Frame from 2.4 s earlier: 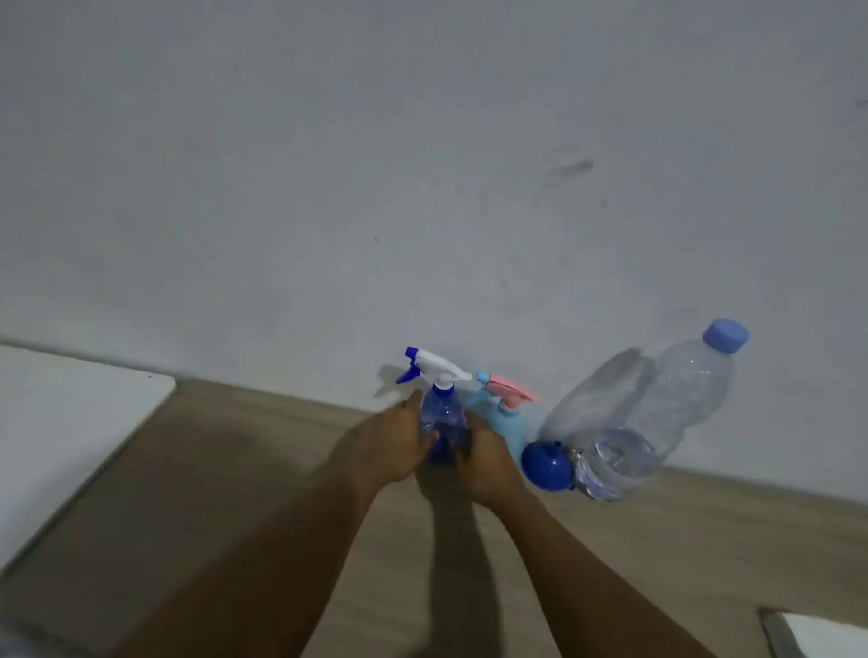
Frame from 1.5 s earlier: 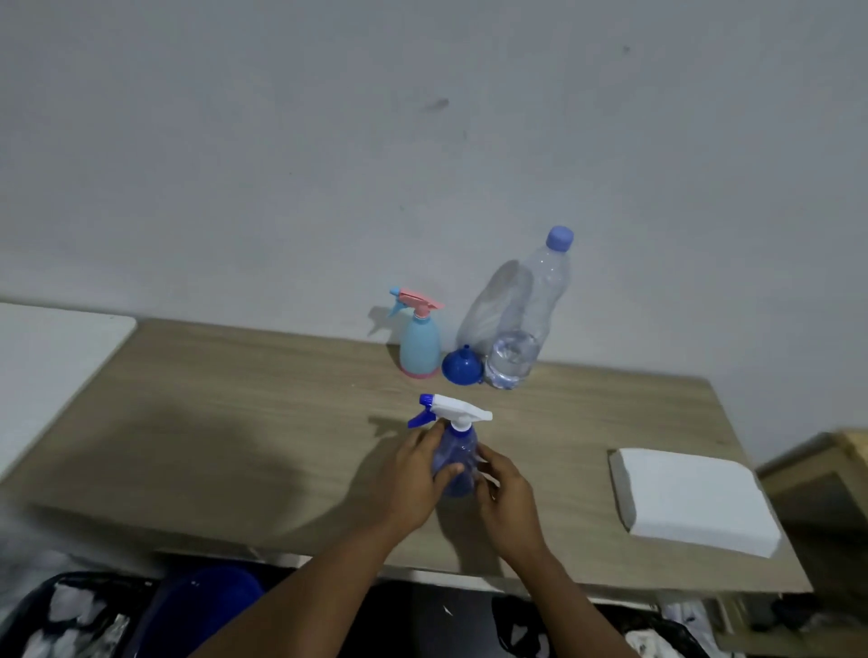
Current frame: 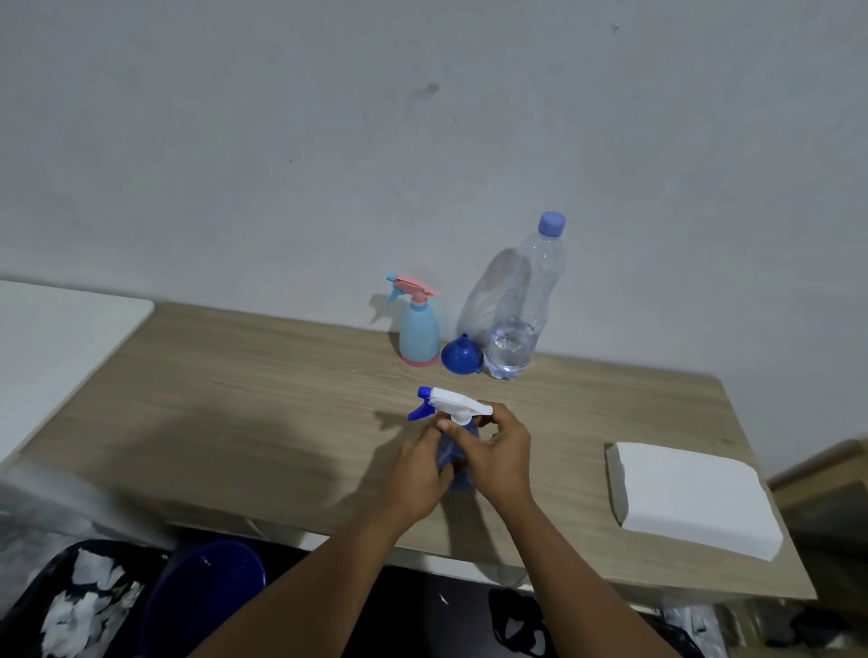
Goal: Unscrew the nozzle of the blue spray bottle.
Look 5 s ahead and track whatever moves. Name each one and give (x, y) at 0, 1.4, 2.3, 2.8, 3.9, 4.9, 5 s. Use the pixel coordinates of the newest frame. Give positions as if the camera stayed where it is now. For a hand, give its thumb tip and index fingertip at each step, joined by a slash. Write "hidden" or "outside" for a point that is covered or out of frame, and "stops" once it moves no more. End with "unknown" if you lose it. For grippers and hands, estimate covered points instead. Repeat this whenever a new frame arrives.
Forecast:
white and blue spray nozzle: (450, 404) (451, 408) (452, 407) (453, 408) (451, 406) (574, 323) (595, 353)
right hand: (444, 423)/(463, 409) (445, 431)/(470, 420) (448, 424)/(464, 413) (459, 428)/(465, 413) (452, 423)/(464, 411) (560, 352)/(563, 374) (577, 377)/(578, 403)

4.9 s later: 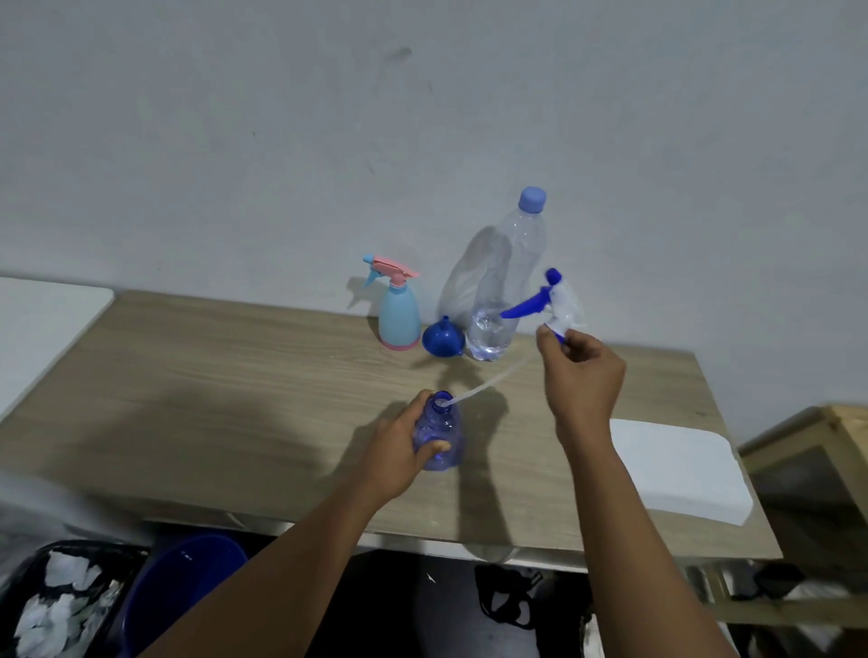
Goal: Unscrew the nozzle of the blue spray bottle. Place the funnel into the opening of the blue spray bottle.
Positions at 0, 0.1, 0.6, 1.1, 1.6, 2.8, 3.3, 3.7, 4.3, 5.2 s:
translucent blue spray bottle: (439, 434) (440, 433) (441, 432) (441, 433) (388, 398) (348, 422) (347, 432) (354, 437) stops
white and blue spray nozzle: (556, 301) (577, 330) (504, 414) (502, 415) (511, 420) stops
blue plastic funnel: (443, 338) (443, 338) (443, 338) (443, 338) (440, 333) (421, 393) (406, 398) (385, 390) (349, 381) (354, 387)
left hand: (444, 444)/(434, 392) (443, 443)/(437, 393) (445, 444)/(436, 393) (444, 445)/(433, 394) (389, 413)/(392, 370) (363, 441)/(360, 382) (356, 444)/(356, 393) (357, 446)/(361, 411) (358, 450)/(355, 429) (482, 442)/(462, 421)
right hand: (543, 330)/(546, 352) (560, 355)/(561, 381) (505, 423)/(523, 447) (507, 422)/(526, 435) (435, 355)/(440, 344) (399, 406)/(431, 372) (387, 406)/(416, 394) (337, 401)/(382, 353) (298, 404)/(349, 334) (530, 359)/(538, 351)

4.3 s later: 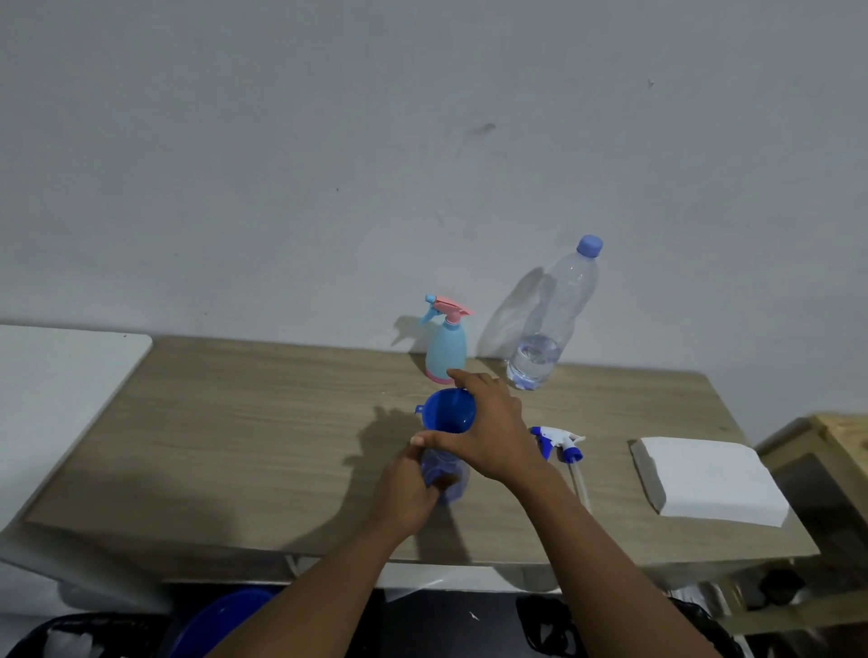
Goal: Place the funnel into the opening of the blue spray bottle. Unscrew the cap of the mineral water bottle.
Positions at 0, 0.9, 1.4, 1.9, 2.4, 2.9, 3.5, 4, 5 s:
blue plastic funnel: (448, 412) (470, 423) stops
clear mineral water bottle: (555, 316) (555, 316) (556, 316) (600, 334) (562, 444) (563, 455) stops
light blue bottle cap: (590, 246) (590, 246) (587, 248) (647, 255) (607, 381) (627, 387) stops
left hand: (446, 481)/(446, 459) (564, 464)/(543, 445) (581, 301)/(541, 266) (642, 328)/(595, 279) (606, 452)/(561, 396) (611, 442)/(583, 377) stops
right hand: (417, 436)/(448, 369) (598, 385)/(599, 377) (615, 307)/(592, 283) (667, 330)/(653, 290) (626, 449)/(613, 406) (614, 392)/(622, 378) (599, 385)/(611, 358) (595, 382)/(621, 363) (610, 377)/(610, 355)

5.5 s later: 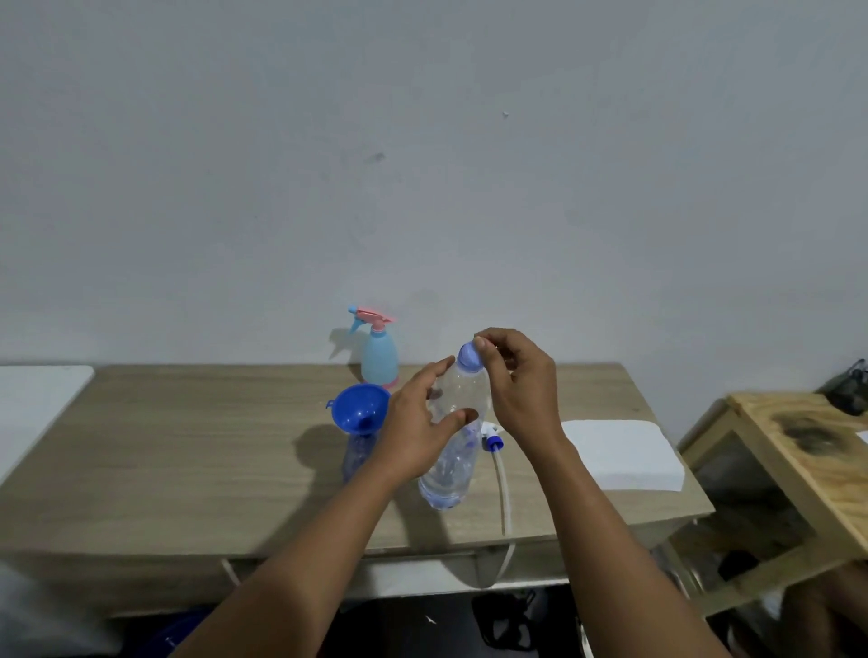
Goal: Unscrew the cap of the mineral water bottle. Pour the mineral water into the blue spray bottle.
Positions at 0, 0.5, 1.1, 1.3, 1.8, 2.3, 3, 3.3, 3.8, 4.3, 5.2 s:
clear mineral water bottle: (456, 427) (456, 428) (457, 426) (457, 427) (460, 422) (452, 427) (481, 464) (487, 462) (496, 459) (477, 466) (472, 423)
light blue bottle cap: (472, 354) (522, 411) (523, 496) stops
left hand: (473, 409)/(453, 357) (475, 411)/(451, 358) (474, 412)/(452, 359) (476, 412)/(451, 359) (435, 389)/(404, 340) (377, 434)/(352, 391) stops
right hand: (482, 341)/(475, 341) (518, 407)/(524, 402) (524, 495)/(523, 479) (514, 455)/(522, 425) (435, 413)/(488, 381) (417, 412)/(455, 349) (416, 443)/(423, 381) (419, 446)/(422, 386) (416, 447)/(417, 389) (415, 438)/(424, 374) (454, 414)/(509, 367)

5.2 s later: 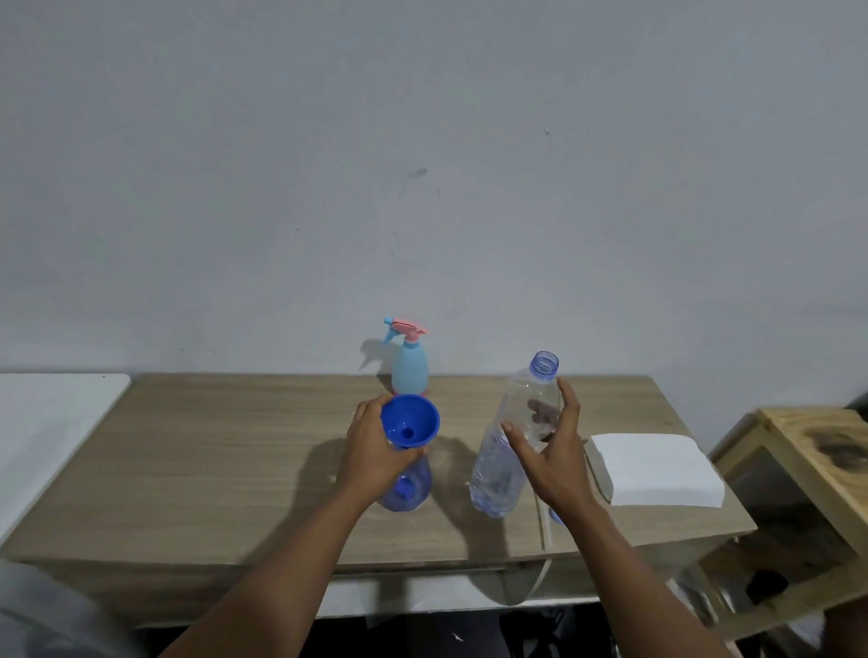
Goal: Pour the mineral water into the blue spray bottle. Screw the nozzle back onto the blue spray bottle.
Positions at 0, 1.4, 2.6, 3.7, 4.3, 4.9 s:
translucent blue spray bottle: (407, 482) (405, 477) (392, 465) (418, 465) (414, 468) (407, 467)
white and blue spray nozzle: hidden hidden hidden (555, 377) (501, 237) (411, 392)
blue plastic funnel: (410, 421) (416, 407) (439, 520) (438, 527) stops
left hand: (428, 448)/(399, 400) (409, 454)/(406, 442) (395, 452)/(386, 435) (412, 457)/(406, 437) stops
right hand: (503, 426)/(556, 379) (392, 425)/(441, 378) (424, 539)/(452, 494) (553, 391)/(550, 400) (500, 269)/(509, 257) (412, 409)/(421, 399)

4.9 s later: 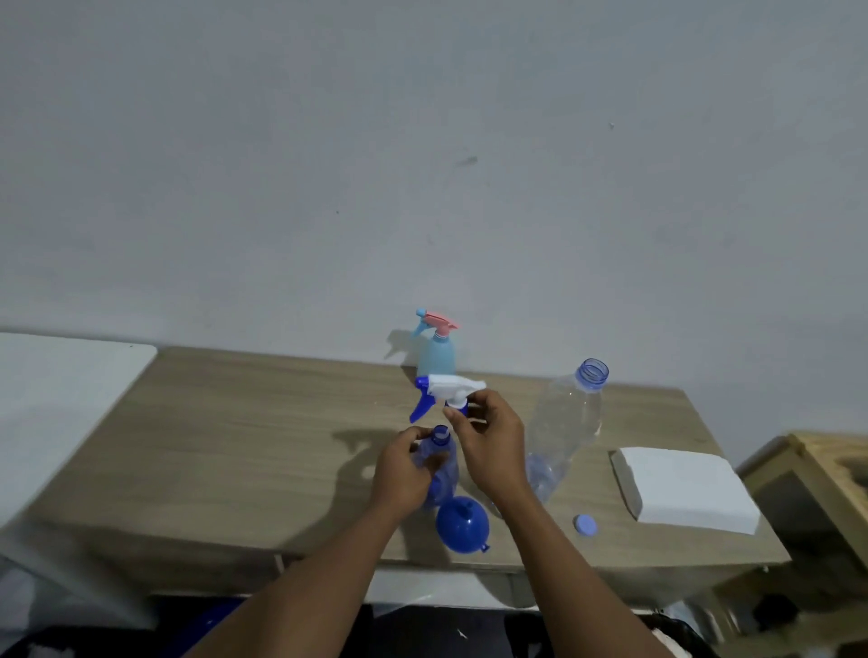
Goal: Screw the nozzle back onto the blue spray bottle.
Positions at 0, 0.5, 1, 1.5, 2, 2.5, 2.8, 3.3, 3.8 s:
white and blue spray nozzle: (448, 391) (433, 418) (442, 411) (447, 414) (450, 417) (448, 416) (448, 418) (447, 413) (443, 402)
left hand: (439, 451)/(439, 440) (431, 466)/(438, 437) (432, 466)/(435, 437) (432, 462)/(436, 435) (428, 463)/(434, 438) (430, 465)/(432, 437) (432, 467)/(429, 440) (431, 464)/(430, 434) (379, 488)/(344, 454)
right hand: (448, 409)/(458, 399) (434, 440)/(440, 427) (437, 448)/(452, 433) (432, 445)/(452, 434) (432, 438)/(447, 427) (432, 437)/(437, 428) (431, 437)/(435, 430) (431, 436)/(444, 428) (426, 405)/(437, 388)

